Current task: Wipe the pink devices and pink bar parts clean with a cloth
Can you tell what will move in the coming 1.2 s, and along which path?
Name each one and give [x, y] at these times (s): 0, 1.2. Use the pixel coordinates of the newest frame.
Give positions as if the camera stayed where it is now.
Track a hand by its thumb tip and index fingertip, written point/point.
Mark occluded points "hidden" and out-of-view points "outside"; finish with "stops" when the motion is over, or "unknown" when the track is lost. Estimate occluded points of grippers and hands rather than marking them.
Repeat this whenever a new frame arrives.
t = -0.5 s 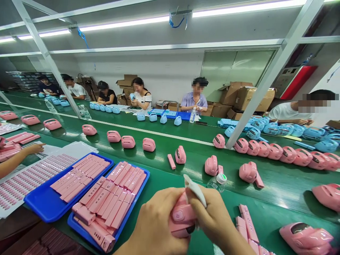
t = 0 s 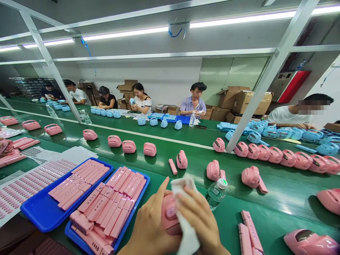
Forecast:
pink Minnie speaker with handle: [171, 214] [181, 208]
white wiping cloth: [186, 216] [199, 190]
left hand: [176, 217]/[169, 181] [177, 199]/[185, 205]
right hand: [182, 221]/[175, 206] [199, 184]/[189, 178]

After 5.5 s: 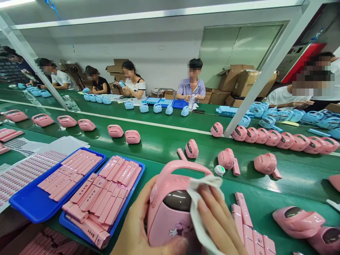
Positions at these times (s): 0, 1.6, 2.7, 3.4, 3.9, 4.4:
pink Minnie speaker with handle: [173, 209] [183, 221] [176, 185] [163, 172] [158, 167] [159, 139]
white wiping cloth: [202, 209] [228, 172] [198, 201] [167, 185] hidden hidden
left hand: [190, 237]/[172, 177] outside/[173, 180] [181, 199]/[160, 159] unknown
right hand: [198, 229]/[197, 202] [219, 167]/[203, 174] [200, 166]/[179, 163] [163, 197]/[159, 182] unknown

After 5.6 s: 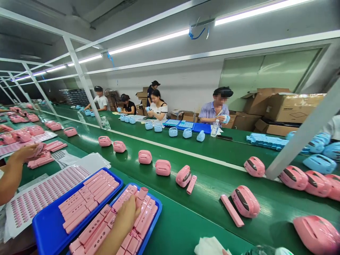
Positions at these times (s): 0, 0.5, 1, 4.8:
pink bar part: [141, 198] outside hidden hidden
left hand: [144, 204]/[143, 202] outside/[203, 252] outside [161, 224]/[158, 214]

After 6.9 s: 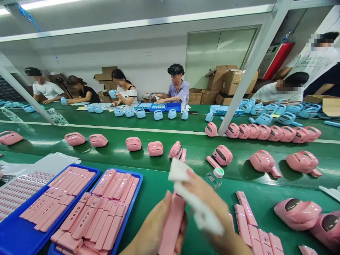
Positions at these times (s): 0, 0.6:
left hand: [174, 196]/[185, 209] [161, 199]/[159, 196]

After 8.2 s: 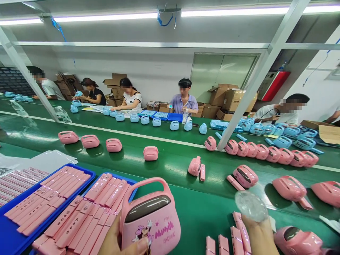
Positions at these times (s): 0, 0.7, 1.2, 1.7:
white wiping cloth: hidden [240, 193] [230, 193] [212, 232]
pink Minnie speaker with handle: hidden [158, 227] [171, 236] [167, 241]

